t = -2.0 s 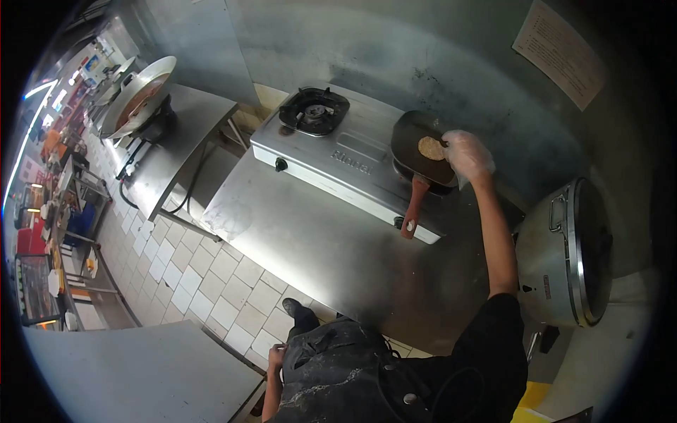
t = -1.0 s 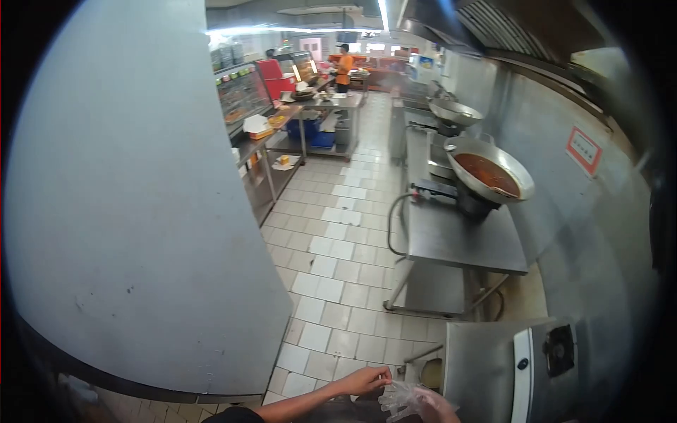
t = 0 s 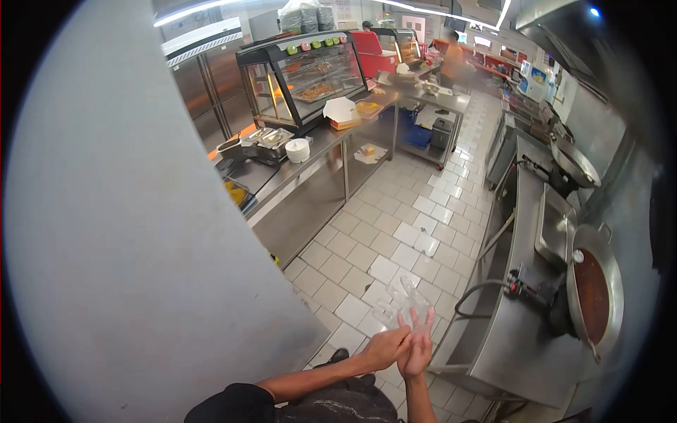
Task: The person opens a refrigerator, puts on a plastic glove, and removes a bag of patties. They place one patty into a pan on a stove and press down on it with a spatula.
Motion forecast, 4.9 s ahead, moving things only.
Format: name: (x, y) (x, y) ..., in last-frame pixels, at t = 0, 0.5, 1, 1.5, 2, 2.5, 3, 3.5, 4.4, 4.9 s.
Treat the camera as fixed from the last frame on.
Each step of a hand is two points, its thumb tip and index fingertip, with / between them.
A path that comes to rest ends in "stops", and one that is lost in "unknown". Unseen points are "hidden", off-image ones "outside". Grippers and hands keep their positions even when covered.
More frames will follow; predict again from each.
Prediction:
clear plastic glove: (406, 312) (463, 272) (421, 228) (410, 194) (406, 162) (402, 136) (412, 128) (450, 116) (479, 100) (491, 98)
left hand: (411, 339)/(405, 339) (460, 292)/(455, 290) (425, 233)/(420, 235) (402, 180)/(400, 185) (344, 215)/(342, 220) (395, 134)/(394, 142) (401, 124)/(403, 128) (443, 111)/(444, 116) (471, 100)/(475, 103) (492, 98)/(490, 98)
right hand: (428, 333)/(432, 310) (483, 279)/(472, 265) (441, 224)/(425, 221) (402, 201)/(401, 203) (427, 208)/(427, 210) (398, 132)/(399, 134) (410, 117)/(403, 119) (453, 107)/(448, 110) (485, 95)/(479, 96) (500, 103)/(499, 102)

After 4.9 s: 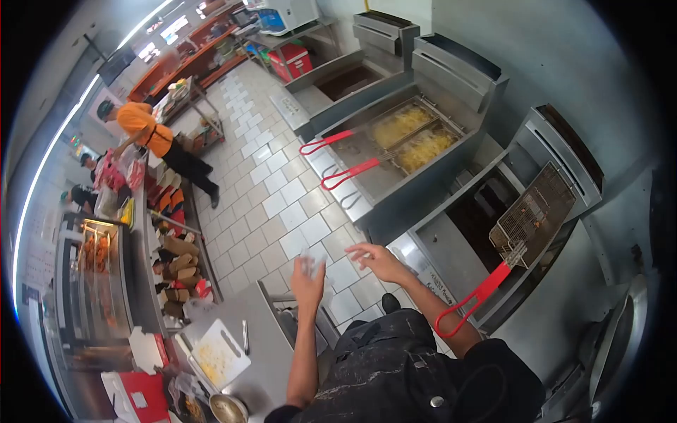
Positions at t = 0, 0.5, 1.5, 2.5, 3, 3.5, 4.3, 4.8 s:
clear plastic glove: (311, 264) (329, 247) (257, 249) (219, 282) (262, 356) outside outside outside
red-handled fryer basket with fries: (424, 148) (420, 146) (366, 122) hidden hidden hidden hidden hidden
left hand: (318, 262)/(308, 260) (327, 205)/(330, 220) (256, 245)/(262, 255) (207, 301)/(208, 290) (273, 388)/(275, 394) outside outside unknown
right hand: (362, 261)/(349, 248) (366, 271)/(360, 265) (290, 200)/(294, 192) (223, 261)/(225, 271) (250, 326)/(251, 325) outside outside outside

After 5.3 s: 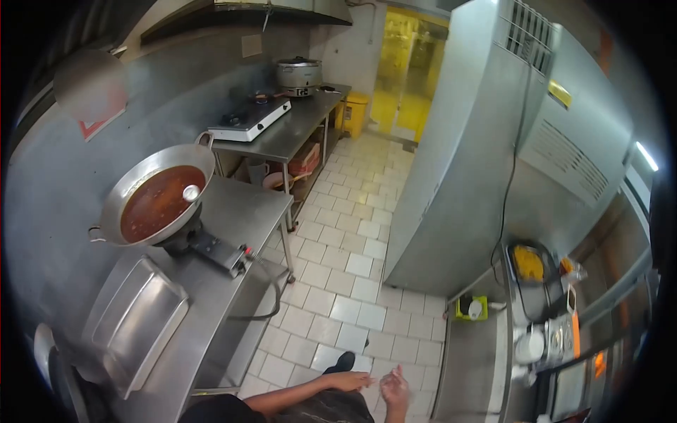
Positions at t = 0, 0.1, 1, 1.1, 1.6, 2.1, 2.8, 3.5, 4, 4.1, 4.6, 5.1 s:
clear plastic glove: (395, 388) (404, 349) (362, 175) (360, 166) (349, 132) (284, 87) (260, 95) stops
left hand: (374, 384)/(369, 388) (378, 353)/(368, 356) (355, 159)/(351, 162) (354, 149)/(351, 153) (299, 183)/(296, 190) (316, 184)/(315, 189) (325, 172)/(325, 177) (326, 179)/(324, 182) (318, 169)/(317, 174) (317, 168)/(316, 174) (313, 166)/(312, 170) (311, 166)/(311, 170)
right hand: (395, 372)/(403, 362) (403, 332)/(408, 330) (383, 252)/(383, 256) (380, 242)/(380, 247) (344, 133)/(343, 133) (278, 86)/(272, 88) (256, 97)/(254, 100) stops

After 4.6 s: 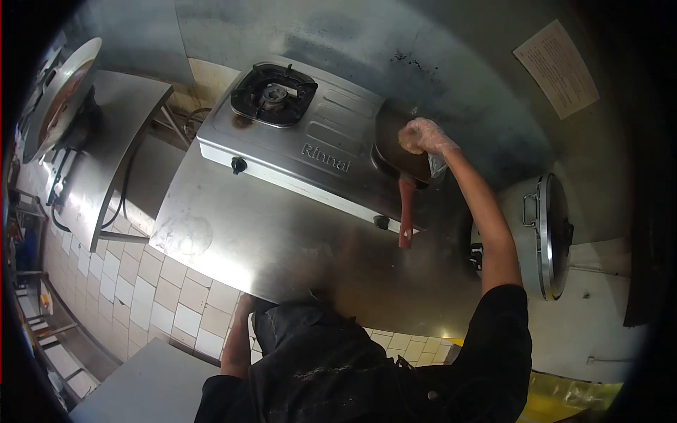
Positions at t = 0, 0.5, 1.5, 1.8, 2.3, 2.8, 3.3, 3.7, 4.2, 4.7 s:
clear plastic glove: (429, 139) (429, 138) (437, 134) (428, 132) (433, 129) (244, 295) (274, 304) (305, 295) (311, 284) (268, 260)
left hand: (263, 293)/(260, 290) (263, 289)/(260, 288) (249, 293)/(246, 294) (243, 298)/(242, 299) (240, 309)/(245, 300) (233, 277)/(231, 274) (254, 296)/(250, 288) (259, 282)/(254, 279) (285, 280)/(285, 275) (256, 263)/(254, 263)
right hand: (411, 146)/(407, 132) (411, 146)/(406, 133) (414, 139)/(408, 132) (407, 138)/(405, 131) (402, 129)/(400, 117) (259, 290)/(234, 276) (276, 314)/(251, 289) (369, 316)/(344, 298) (341, 307)/(324, 284) (421, 139)/(411, 129)

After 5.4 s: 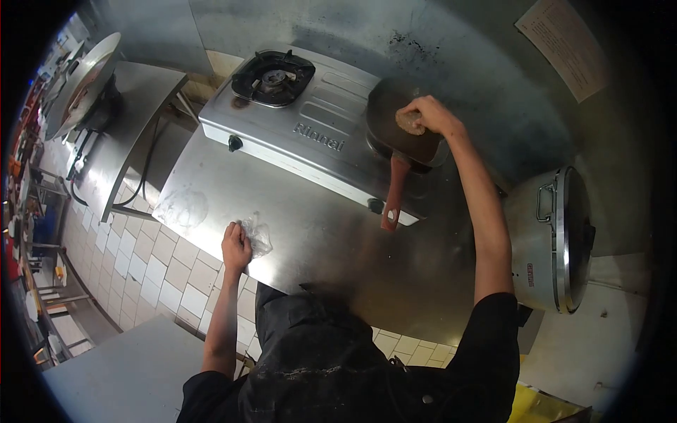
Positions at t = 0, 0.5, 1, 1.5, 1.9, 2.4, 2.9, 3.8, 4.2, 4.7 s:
clear plastic glove: (257, 236) (257, 236) (257, 235) (257, 235) (257, 235) (257, 235) (256, 235) (256, 236) (260, 234) (377, 257)

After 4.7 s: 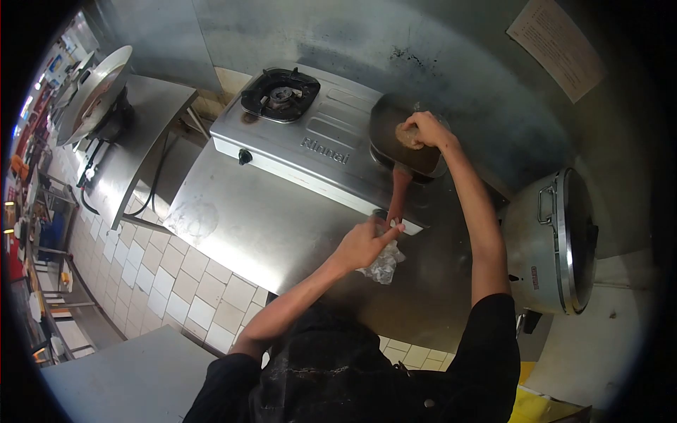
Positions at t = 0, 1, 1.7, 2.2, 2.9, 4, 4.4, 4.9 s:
clear plastic glove: (382, 263) (393, 262) hidden hidden (270, 244) stops
left hand: (393, 225)/(382, 229) (401, 228)/(388, 231) (419, 233)/(409, 229) unknown
right hand: (415, 142)/(406, 127) (422, 138)/(416, 124) (412, 128)/(406, 120) unknown

